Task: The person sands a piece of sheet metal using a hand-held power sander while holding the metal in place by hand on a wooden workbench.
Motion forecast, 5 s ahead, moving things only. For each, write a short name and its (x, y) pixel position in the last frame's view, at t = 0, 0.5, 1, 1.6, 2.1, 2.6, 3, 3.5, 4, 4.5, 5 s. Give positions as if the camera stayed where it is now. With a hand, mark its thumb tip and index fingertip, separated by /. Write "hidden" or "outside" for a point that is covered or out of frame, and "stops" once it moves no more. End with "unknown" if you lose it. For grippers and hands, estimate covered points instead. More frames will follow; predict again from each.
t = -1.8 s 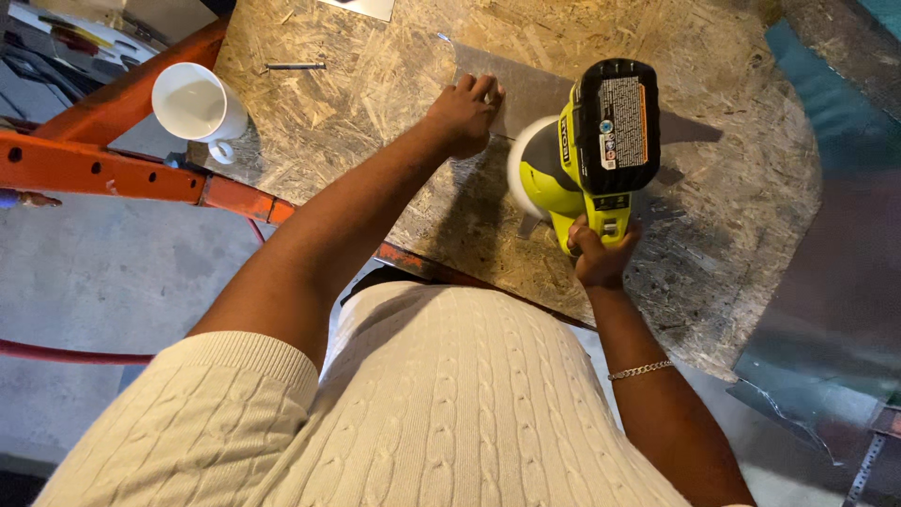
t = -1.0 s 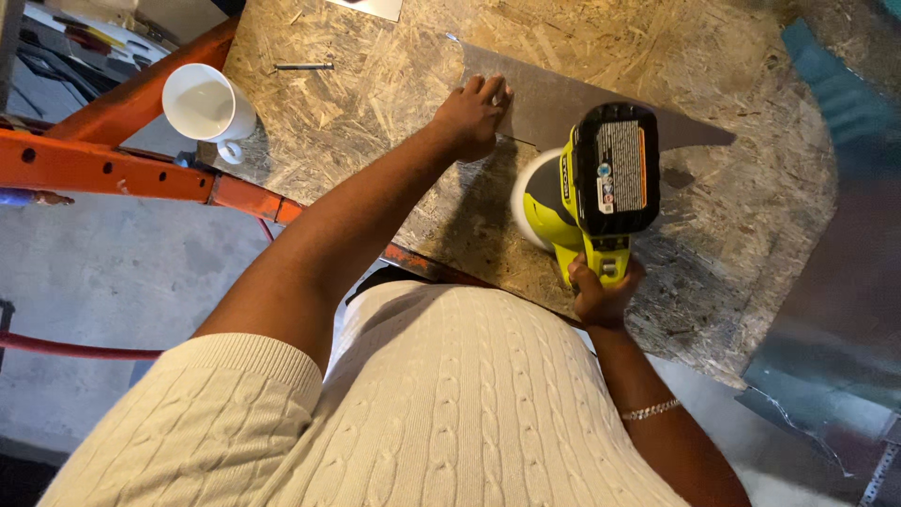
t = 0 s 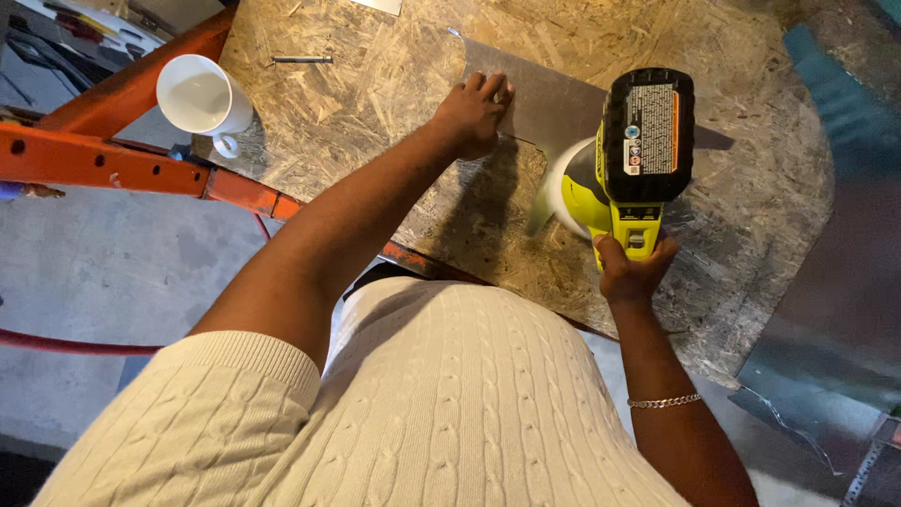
yellow-green cordless power sander with black battery: (622, 166) (591, 194) (585, 205) (622, 138) (649, 87) (629, 88) (637, 69) (618, 82) (615, 100) (593, 68) (589, 97)
left hand: (496, 130)/(508, 88) (501, 131)/(512, 85) (500, 128)/(511, 84) (496, 131)/(508, 86) (495, 130)/(506, 87) (492, 129)/(505, 96) (498, 125)/(510, 94) (489, 122)/(505, 91) (530, 118)/(534, 97) (593, 135)/(580, 117) (562, 145)/(561, 138)
right hand: (606, 237)/(645, 241) (576, 265)/(606, 266) (575, 275)/(608, 270) (608, 204)/(648, 201) (631, 151)/(659, 143) (602, 162)/(639, 149) (613, 150)/(641, 133) (590, 153)/(603, 156) (578, 161)/(594, 165) (577, 190)/(601, 173) (589, 180)/(648, 133)

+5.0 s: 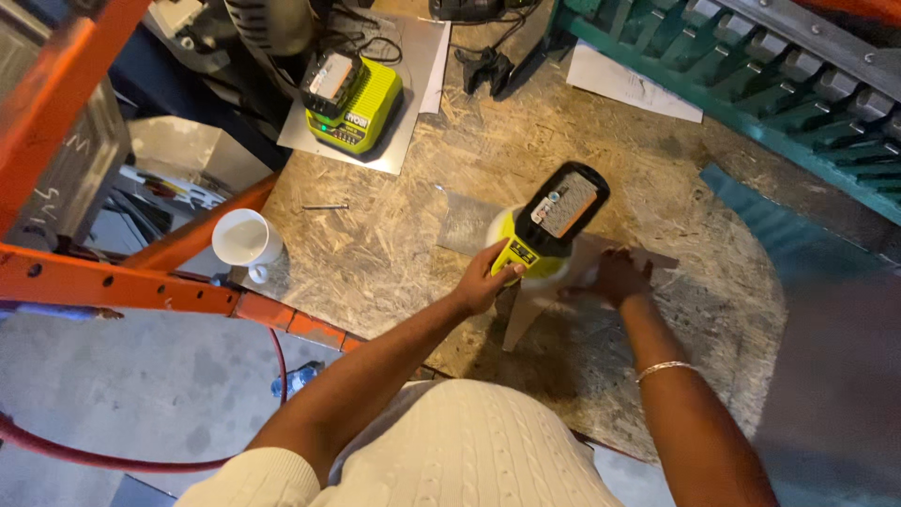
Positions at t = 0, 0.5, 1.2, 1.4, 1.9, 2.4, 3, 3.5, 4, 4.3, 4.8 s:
yellow-green cordless power sander with black battery: (543, 228) (552, 232) (489, 210) (484, 201) (505, 208) (503, 206) (472, 195) (546, 210) (544, 218) (487, 205) (486, 199)
left hand: (527, 264)/(527, 258) (529, 261)/(526, 269) (468, 242)/(470, 255) (466, 234)/(467, 249) (482, 231)/(481, 254) (488, 242)/(484, 255) (457, 227)/(455, 248) (522, 239)/(517, 253) (518, 247)/(512, 260) (468, 241)/(466, 258) (466, 231)/(465, 252)
right hand: (564, 290)/(610, 250) (611, 278)/(604, 258) (589, 265)/(606, 265) (591, 264)/(606, 260) (592, 263)/(610, 255) (616, 263)/(622, 256) (621, 260)/(615, 257) stops

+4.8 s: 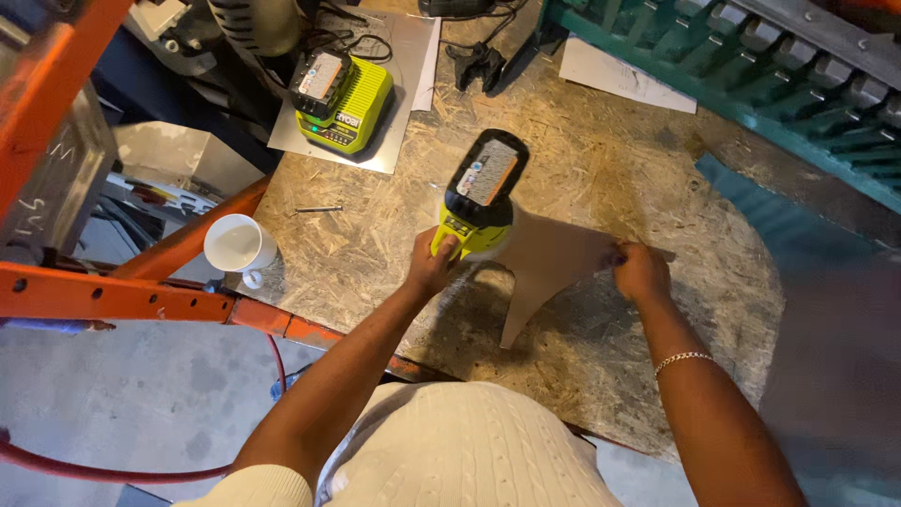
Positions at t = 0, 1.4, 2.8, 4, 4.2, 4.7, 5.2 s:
yellow-green cordless power sander with black battery: (479, 200) (523, 203) (545, 210) (594, 237) (593, 228) (541, 207) (554, 216)
left hand: (460, 233)/(460, 253) (497, 236)/(496, 257) (513, 242)/(512, 259) (561, 260)/(551, 274) (562, 252)/(553, 266) (510, 235)/(507, 254) (523, 245)/(520, 263)
right hand: (619, 257)/(610, 256) (614, 263)/(606, 245) (628, 272)/(615, 263) (652, 275)/(640, 258) (653, 276)/(639, 258) (642, 272)/(635, 257) (640, 273)/(634, 261)

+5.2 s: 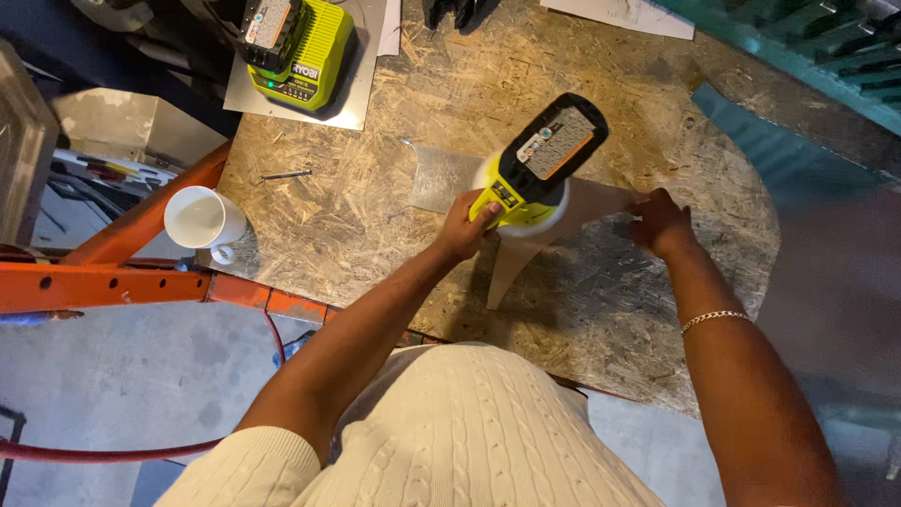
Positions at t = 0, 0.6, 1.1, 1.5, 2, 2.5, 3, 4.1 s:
yellow-green cordless power sander with black battery: (535, 169) (578, 190) (537, 216) (524, 245) (530, 223) (537, 168) (519, 164) (548, 171)
left hand: (502, 203)/(501, 222) (541, 219)/(535, 234) (497, 240)/(493, 258) (481, 273)/(475, 288) (494, 257)/(485, 274) (511, 205)/(506, 225) (518, 209)/(515, 226) (529, 213)/(524, 229)
right hand: (632, 222)/(626, 210) (633, 228)/(623, 212) (631, 226)/(625, 214) (634, 230)/(628, 213) (627, 227)/(626, 216) (614, 236)/(623, 214) (617, 227)/(621, 209) (616, 228)/(623, 210)

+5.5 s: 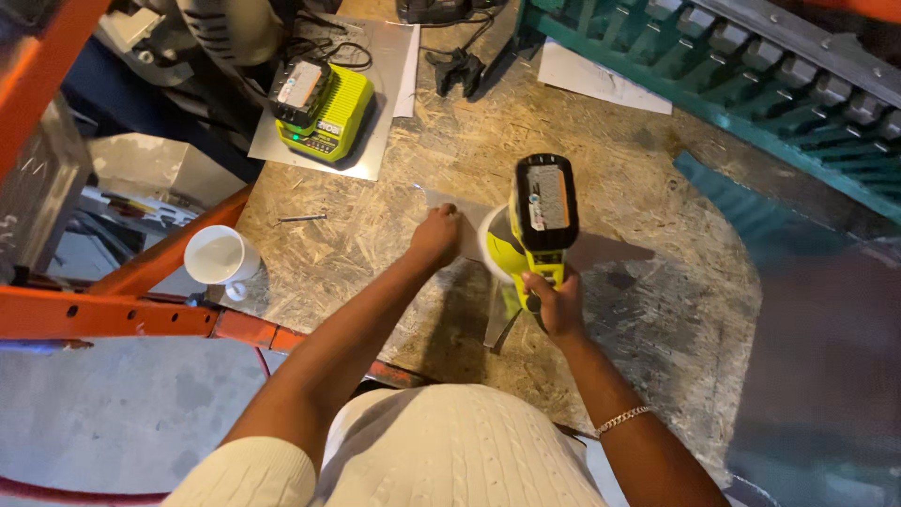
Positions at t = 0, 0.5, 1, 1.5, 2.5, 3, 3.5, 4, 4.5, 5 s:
yellow-green cordless power sander with black battery: (532, 230) (575, 225) (632, 226) (606, 220) (554, 249) (563, 232) (553, 228) (538, 224) (503, 214) (501, 213)
left hand: (455, 230)/(461, 215) (460, 250)/(457, 218) (461, 252)/(456, 216) (460, 250)/(455, 220) (457, 250)/(454, 220) (459, 249)/(456, 219) (458, 251)/(455, 218) (442, 236)/(453, 215) (432, 228)/(442, 199) (445, 232)/(449, 198)
right hand: (524, 273)/(532, 266) (564, 263)/(567, 279) (621, 262)/(619, 282) (601, 257)/(604, 277) (562, 292)/(561, 313) (565, 271)/(568, 294) (558, 269)/(561, 292) (562, 270)/(545, 272) (511, 260)/(518, 267) (502, 257)/(511, 270)

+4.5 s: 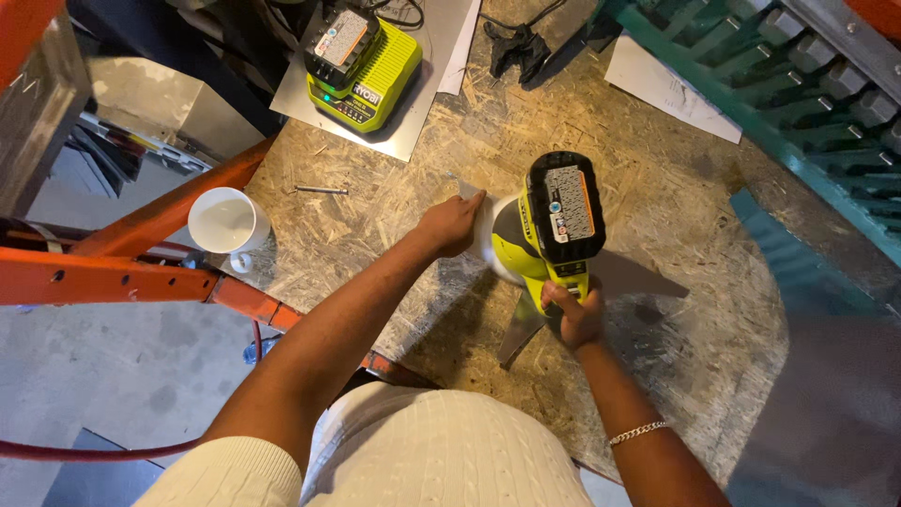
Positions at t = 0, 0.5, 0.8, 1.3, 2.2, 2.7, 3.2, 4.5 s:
yellow-green cordless power sander with black battery: (548, 230) (549, 231) (544, 227) (535, 221) (490, 195) (545, 224) (589, 242) (554, 328)
left hand: (464, 226)/(480, 196) (480, 238)/(490, 200) (561, 279)/(536, 264) (546, 266)/(538, 261) (489, 241)/(478, 245) (537, 272)/(521, 268) (568, 287)/(553, 282) (522, 375)/(510, 363)
right hand: (547, 281)/(552, 289) (540, 280)/(547, 296) (529, 294)/(530, 288) (605, 287)/(628, 262) (607, 295)/(619, 284) (621, 286)/(621, 274) (622, 287)/(632, 274) (609, 285)/(619, 278)

